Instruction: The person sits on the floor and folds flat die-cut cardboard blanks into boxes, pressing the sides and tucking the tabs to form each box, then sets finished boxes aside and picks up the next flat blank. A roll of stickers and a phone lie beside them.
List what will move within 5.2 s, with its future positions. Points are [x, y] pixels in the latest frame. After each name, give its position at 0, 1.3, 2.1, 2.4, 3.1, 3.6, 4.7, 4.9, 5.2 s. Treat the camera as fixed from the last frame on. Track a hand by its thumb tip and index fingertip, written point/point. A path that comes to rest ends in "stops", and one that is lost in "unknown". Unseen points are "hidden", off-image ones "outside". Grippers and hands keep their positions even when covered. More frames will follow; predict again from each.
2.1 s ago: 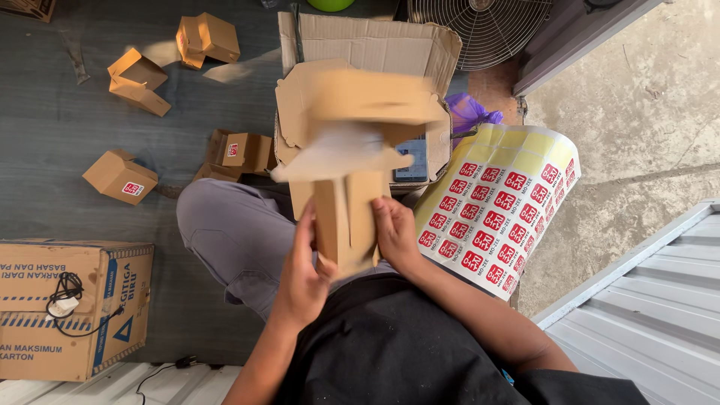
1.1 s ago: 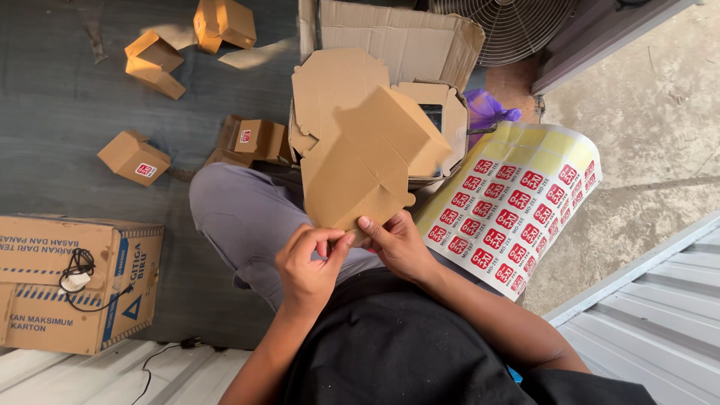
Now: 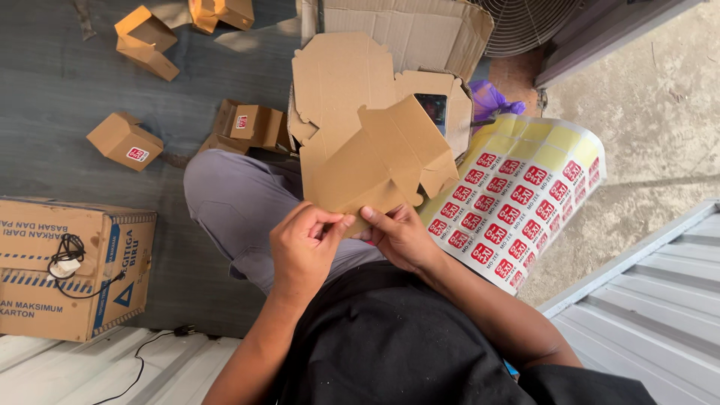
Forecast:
brown cardboard clamshell box: [382, 164] [395, 168] [393, 177] [355, 172] [364, 230] [366, 227] [375, 203] [371, 195] [380, 192]
left hand: [349, 216]/[334, 219] [356, 211]/[339, 165] [330, 275]/[323, 196] [363, 224]/[315, 176] [349, 266]/[351, 255] [348, 265]/[353, 247] [383, 234]/[343, 176] [407, 248]/[351, 181] [398, 232]/[358, 177]
right hand: [369, 209]/[353, 200] [373, 202]/[358, 193] [355, 212]/[341, 189] [378, 238]/[366, 219] [366, 249]/[359, 260] [367, 244]/[356, 250] [377, 220]/[365, 225] [377, 207]/[360, 213] [385, 194]/[364, 203]

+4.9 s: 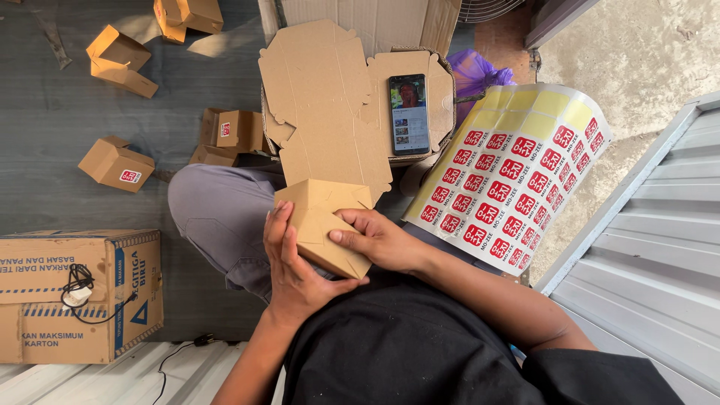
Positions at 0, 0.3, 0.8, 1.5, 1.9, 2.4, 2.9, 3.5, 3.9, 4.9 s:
brown cardboard clamshell box: [324, 225] [334, 220] [325, 227] [339, 225] [342, 218] [349, 210] [350, 232] stops
left hand: [366, 273]/[291, 225] [360, 254]/[299, 217] [310, 285]/[282, 188] [292, 270]/[309, 209] [277, 232]/[304, 196] [290, 227]/[281, 192] [318, 250]/[309, 222] [312, 255]/[305, 233] [324, 260]/[299, 237] [332, 244]/[306, 232]
right hand: [335, 233]/[322, 240] [340, 221]/[323, 230] [336, 219]/[330, 198] [327, 236]/[348, 210] [341, 213]/[345, 194] [331, 268]/[324, 247] [330, 253]/[329, 252] [328, 254]/[331, 255] [332, 250]/[324, 250] [331, 254]/[343, 249]

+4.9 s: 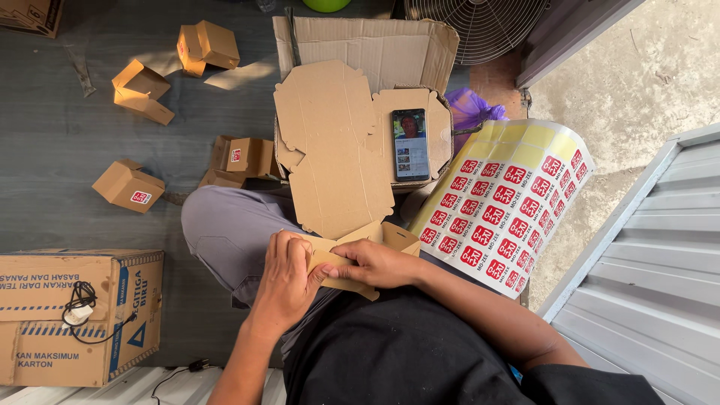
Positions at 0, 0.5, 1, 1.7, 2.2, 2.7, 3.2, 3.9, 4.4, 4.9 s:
brown cardboard clamshell box: [354, 256] [336, 213] [339, 201] [347, 199] [342, 214] [343, 217] [349, 216] [356, 208] [341, 139] [375, 119]
yellow sheet of red stickers: [503, 206] [503, 206] [503, 206] [503, 206] [503, 206] [503, 206] [503, 206] [503, 206] [503, 206] [542, 171]
left hand: [335, 264]/[309, 252] [345, 267]/[339, 258] [328, 241]/[315, 246] [339, 240]/[322, 239] [342, 264]/[293, 197] [346, 254]/[310, 189] [348, 260]/[320, 193] [360, 248]/[320, 176] [348, 188]/[320, 116] [384, 166]/[365, 99]
right hand: [332, 276]/[344, 271] [354, 225]/[343, 212] [345, 237]/[334, 225] [353, 233]/[343, 218] [355, 240]/[342, 229] [359, 240]/[344, 223] [359, 248]/[346, 232] [369, 235]/[356, 214] [584, 153]/[596, 147] [608, 133]/[629, 132]

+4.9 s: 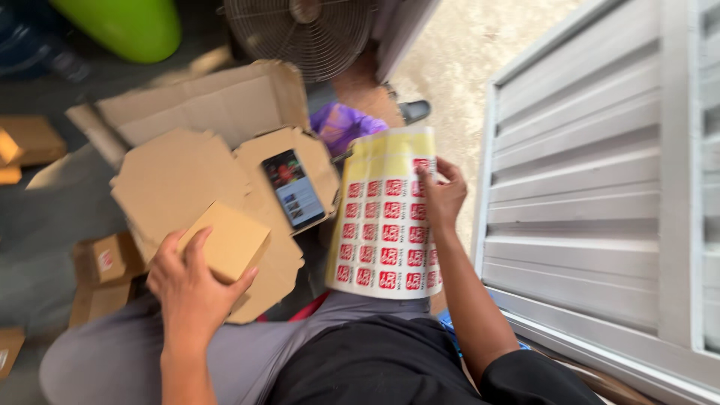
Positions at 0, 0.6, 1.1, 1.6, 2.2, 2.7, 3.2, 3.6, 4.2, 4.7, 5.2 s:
brown cardboard clamshell box: [225, 241] [273, 235] [284, 239] [318, 254] [332, 258] [342, 262] [347, 269] [308, 277] [115, 256] [78, 230] [78, 230]
yellow sheet of red stickers: [386, 216] [412, 208] [465, 200] [465, 200] [465, 200] [465, 200] [465, 200] [465, 200] [465, 200] [472, 200] [482, 166]
red and white logo sticker: [424, 166] [434, 159] [453, 167] [361, 249] [349, 262] [366, 266] [367, 278] [288, 306] [176, 278] [83, 255] hidden
left hand: [252, 274]/[207, 230] [303, 262]/[264, 216] [320, 269]/[284, 221] [360, 293]/[316, 258] [375, 302]/[324, 268] [386, 306]/[340, 279] [392, 320]/[343, 289] [326, 366]/[256, 298] [226, 253]/[165, 249] [262, 256]/[219, 244] [265, 259]/[224, 248]
right hand: [420, 168]/[434, 160] [445, 160]/[444, 158] [469, 163]/[467, 163] [372, 236]/[372, 230] [359, 253]/[365, 245] [360, 288]/[355, 211] [371, 280]/[358, 216] [401, 239]/[382, 199] [421, 197]/[421, 172] [460, 204]/[461, 166] [510, 186]/[523, 151]

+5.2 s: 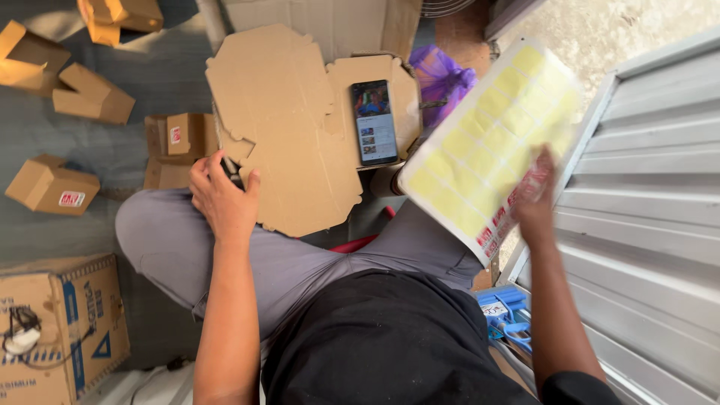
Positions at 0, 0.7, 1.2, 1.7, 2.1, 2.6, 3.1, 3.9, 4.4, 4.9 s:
yellow sheet of red stickers: [493, 149] [478, 182] [480, 201] [471, 188] [461, 186] [448, 179] [463, 170] stops
flat die-cut cardboard blank: [286, 132] [286, 132] [286, 132] [286, 132] [286, 132] [286, 132] [286, 132] [299, 132] [299, 136] [248, 138]
left hand: [257, 176]/[221, 152] [260, 180]/[226, 156] [261, 179]/[227, 153] [261, 176]/[228, 150] [266, 174]/[234, 148] [265, 173]/[232, 149] [271, 180]/[239, 167] [276, 196]/[256, 196] [282, 191]/[276, 185] [289, 202]/[278, 187]
right hand: [517, 180]/[545, 148] [432, 196]/[457, 162] [443, 186]/[458, 168] [458, 159]/[472, 128] [463, 172]/[513, 133] [455, 161]/[498, 127] [375, 207]/[375, 182] [349, 193]/[352, 160] [350, 190]/[351, 162] [351, 183]/[341, 168]

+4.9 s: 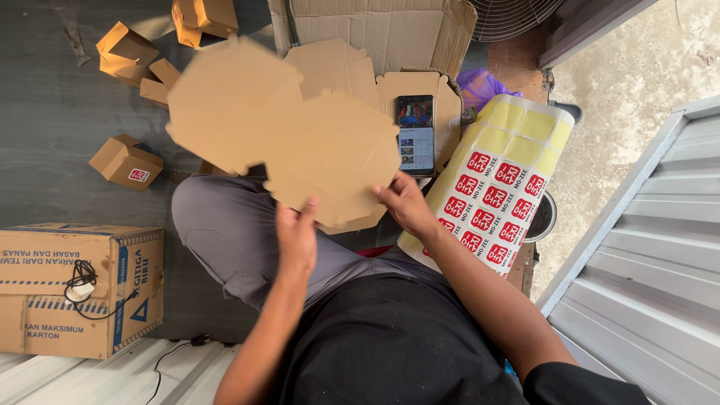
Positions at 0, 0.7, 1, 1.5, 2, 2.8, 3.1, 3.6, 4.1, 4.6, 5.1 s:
flat die-cut cardboard blank: [283, 133] [303, 153] [300, 155] stops
left hand: [313, 197]/[305, 183] [317, 181]/[299, 200] [330, 171]/[321, 168] [333, 172]/[325, 173] stops
right hand: [375, 187]/[367, 172] [375, 185]/[366, 179] [375, 183]/[368, 181] [379, 179]/[373, 177] [379, 182]/[374, 181] [379, 185]/[376, 176] [378, 186]/[374, 176] [373, 181]/[383, 175] [378, 171]/[380, 172] [372, 167]/[372, 172] [387, 173]/[384, 174]

